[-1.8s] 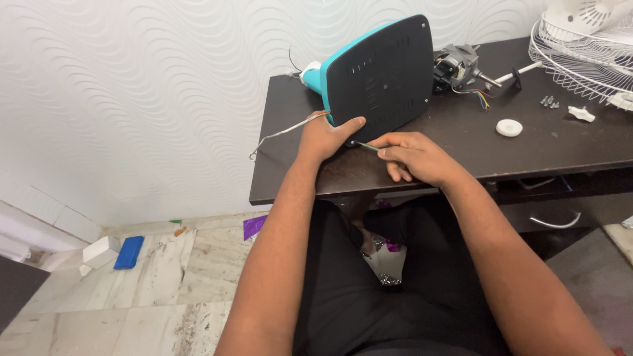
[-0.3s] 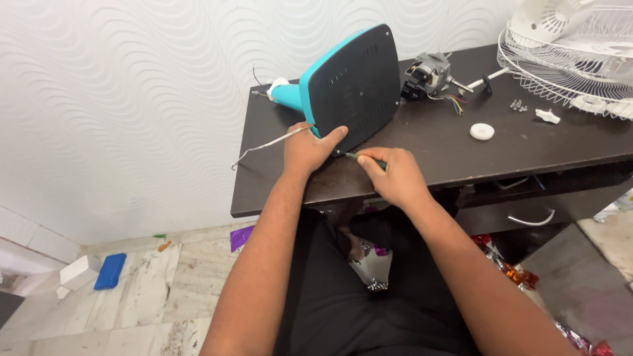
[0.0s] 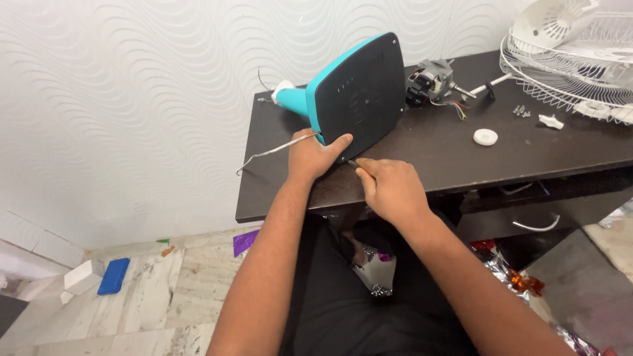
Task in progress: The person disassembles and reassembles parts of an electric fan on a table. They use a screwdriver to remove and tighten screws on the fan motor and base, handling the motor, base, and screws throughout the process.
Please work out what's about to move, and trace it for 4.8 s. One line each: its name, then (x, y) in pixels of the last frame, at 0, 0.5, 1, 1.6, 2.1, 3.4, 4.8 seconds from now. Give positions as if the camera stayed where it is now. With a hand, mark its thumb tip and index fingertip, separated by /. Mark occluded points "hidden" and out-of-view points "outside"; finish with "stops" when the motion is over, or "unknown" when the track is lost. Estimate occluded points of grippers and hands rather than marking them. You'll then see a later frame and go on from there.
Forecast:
right hand: (359, 169)/(358, 160) (360, 170)/(363, 161) (362, 168)/(366, 163) (370, 163)/(372, 166) (366, 172)/(364, 166) stops

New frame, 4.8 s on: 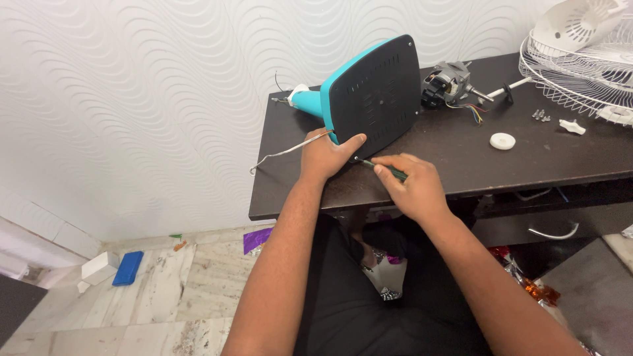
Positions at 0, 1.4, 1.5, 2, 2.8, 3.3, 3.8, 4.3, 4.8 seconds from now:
right hand: (378, 168)/(377, 161) (359, 177)/(376, 162) (358, 168)/(372, 158) (359, 165)/(363, 160) (359, 162)/(366, 159) (378, 154)/(382, 155) (389, 151)/(381, 146) (480, 166)/(483, 160) (541, 151)/(560, 139)

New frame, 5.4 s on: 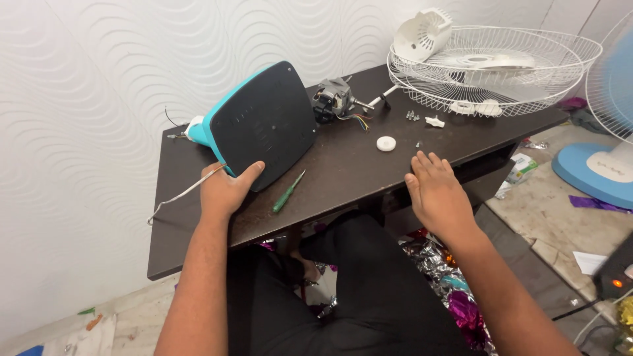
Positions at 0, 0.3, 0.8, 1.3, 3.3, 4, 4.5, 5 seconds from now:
teal fan base with black bottom plate: (260, 126) (259, 127) (257, 126) (257, 128) (241, 125) (218, 128) (218, 128) (222, 131)
small silver screw: (417, 145) (416, 143) (407, 128) (406, 124) hidden hidden hidden hidden
left hand: (261, 166)/(247, 163) (261, 166)/(248, 163) (259, 168)/(247, 165) (259, 167)/(246, 162) (217, 148)/(203, 158) (164, 146)/(149, 144) (189, 145)/(142, 145) (202, 146)/(171, 139)
right hand: (409, 175)/(415, 158) (403, 165)/(412, 152) (400, 151)/(405, 135) (401, 147)/(404, 129) (415, 347)/outside (269, 135)/(265, 106) (277, 161)/(281, 116) (279, 168)/(285, 158)

